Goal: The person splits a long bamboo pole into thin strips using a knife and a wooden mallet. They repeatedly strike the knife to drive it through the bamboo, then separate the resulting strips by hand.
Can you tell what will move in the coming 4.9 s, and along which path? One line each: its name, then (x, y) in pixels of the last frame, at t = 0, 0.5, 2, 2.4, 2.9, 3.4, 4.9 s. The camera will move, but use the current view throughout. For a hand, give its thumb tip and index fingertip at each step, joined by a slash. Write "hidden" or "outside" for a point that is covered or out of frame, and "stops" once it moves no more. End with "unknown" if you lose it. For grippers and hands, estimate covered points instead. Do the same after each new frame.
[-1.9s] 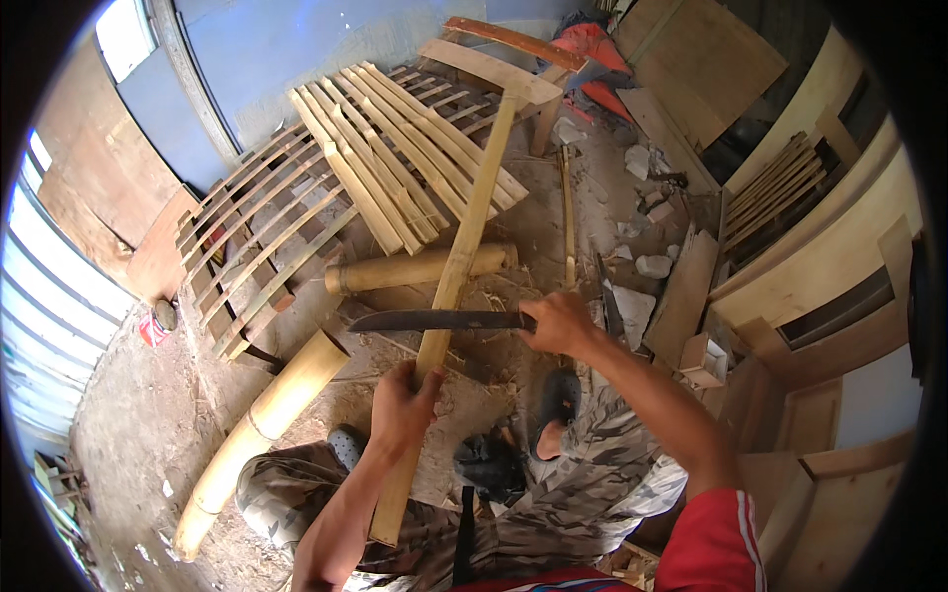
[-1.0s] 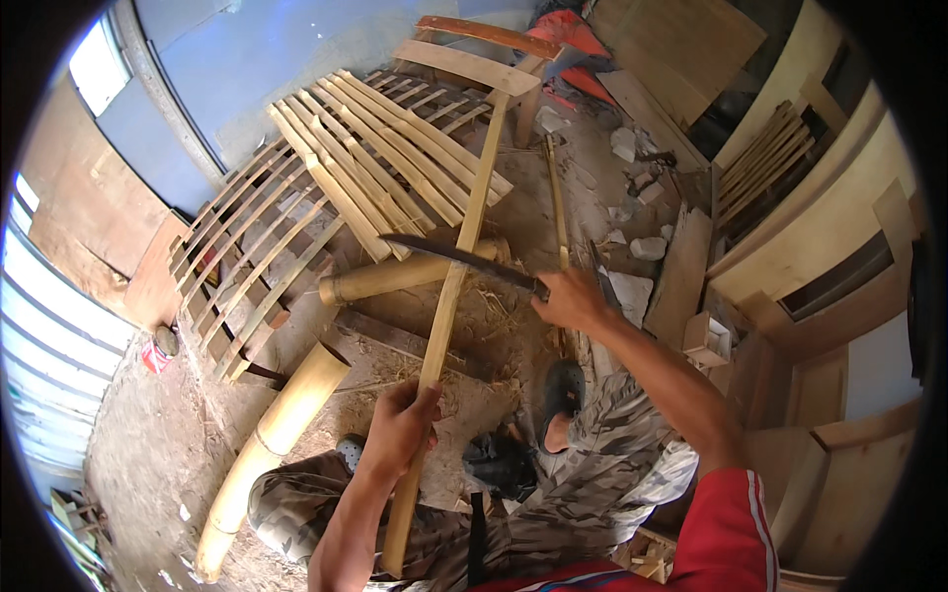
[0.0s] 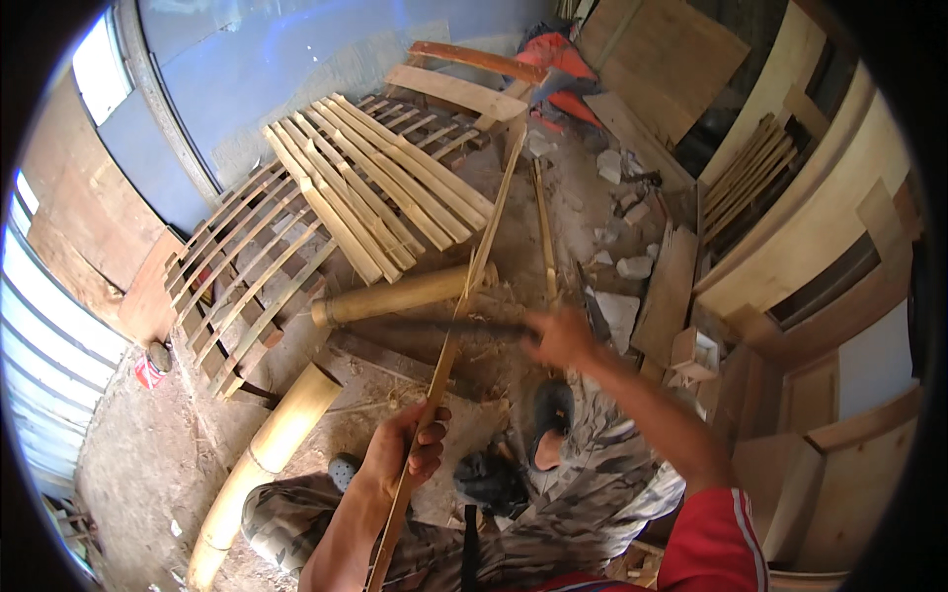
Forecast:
long flat bamboo strip: (453, 337) (448, 345) (455, 318) (457, 319) (459, 313) (501, 280) (444, 311)
dark-bladed machete: (477, 329) (463, 335) (482, 304) (506, 274) (556, 225) (558, 198) (431, 299)
left hand: (422, 401)/(443, 416) (422, 399)/(443, 414) (422, 403)/(442, 419) (420, 407)/(438, 423) (432, 411)/(438, 426) (432, 400)/(461, 435) (444, 413)/(447, 387)
right hand: (524, 342)/(534, 326) (529, 333)/(534, 318) (530, 334)/(537, 317) (539, 315)/(548, 302) (551, 269)/(564, 278) (519, 261)/(534, 260) (492, 329)/(501, 314)

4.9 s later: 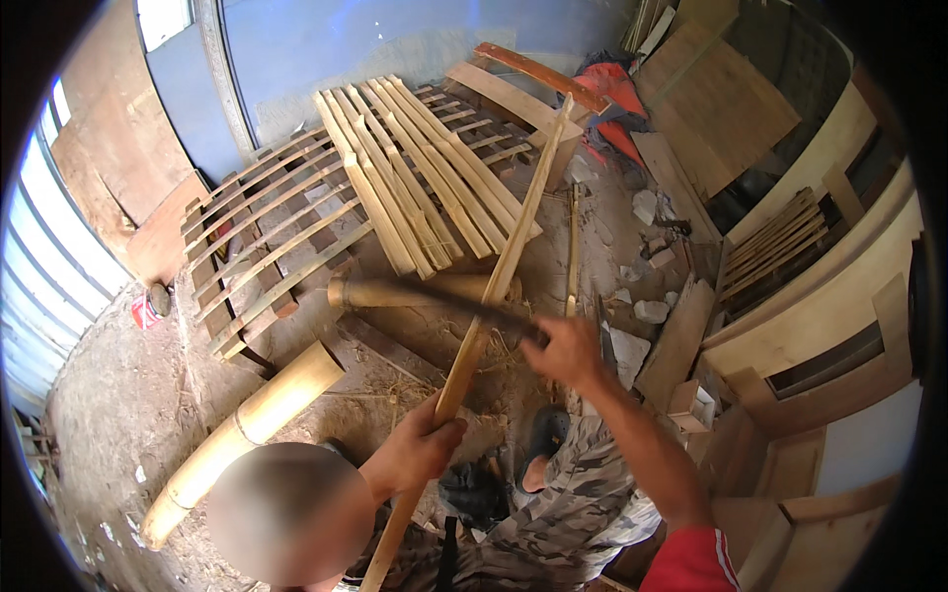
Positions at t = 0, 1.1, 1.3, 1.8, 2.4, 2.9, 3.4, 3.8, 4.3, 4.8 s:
long flat bamboo strip: (483, 321) (496, 332) (503, 339) (513, 341) (501, 318) (458, 312) (463, 312) (493, 328) (497, 315) (477, 312)
dark-bladed machete: (467, 305) (475, 351) (510, 310) (546, 304) (511, 332) (461, 346) (465, 325) (568, 252) (485, 348) (481, 304)
left hand: (464, 424)/(469, 397) (463, 435)/(460, 396) (461, 438)/(459, 400) (462, 444)/(457, 409) (455, 435)/(457, 407) (444, 418)/(446, 384) (447, 419)/(449, 386) (450, 436)/(455, 410) (456, 435)/(460, 412) (451, 427)/(454, 391)
right hand: (521, 347)/(532, 334) (541, 350)/(548, 339) (542, 343)/(548, 332) (552, 341)/(559, 327) (558, 350)/(560, 335) (522, 353)/(528, 339) (528, 336)/(533, 315) (571, 303)/(577, 292) (542, 348)/(548, 333) (533, 338)/(539, 324)

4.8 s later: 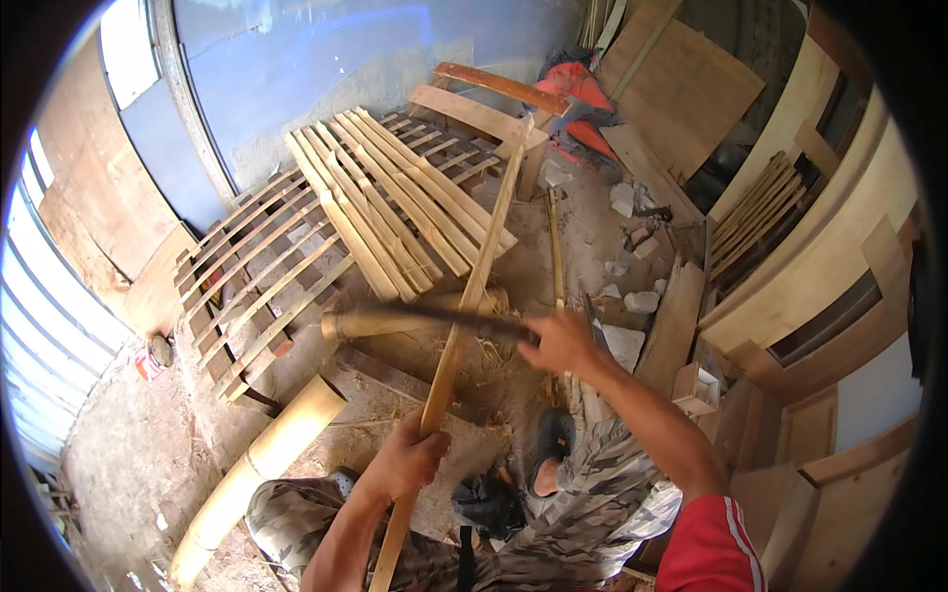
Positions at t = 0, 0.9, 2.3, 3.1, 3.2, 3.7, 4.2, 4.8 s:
long flat bamboo strip: (461, 329) (479, 340) (455, 324) (479, 341) (490, 339) (548, 322) (503, 338) (466, 353)
dark-bladed machete: (467, 320) (484, 328) (454, 352) (488, 327) (567, 266) (607, 256) (546, 283) (436, 389)
left hand: (449, 440)/(449, 406) (455, 449)/(450, 415) (444, 436)/(441, 406) (454, 450)/(450, 420) (460, 451)/(458, 424) (499, 464)/(507, 435) (493, 438)/(506, 427) (483, 438)/(478, 418)
right hand: (521, 347)/(525, 331) (542, 336)/(546, 319) (517, 352)/(517, 334) (542, 328)/(549, 318) (563, 302)/(574, 302) (570, 290)/(571, 297) (524, 338)/(529, 335) (501, 393)/(505, 380)

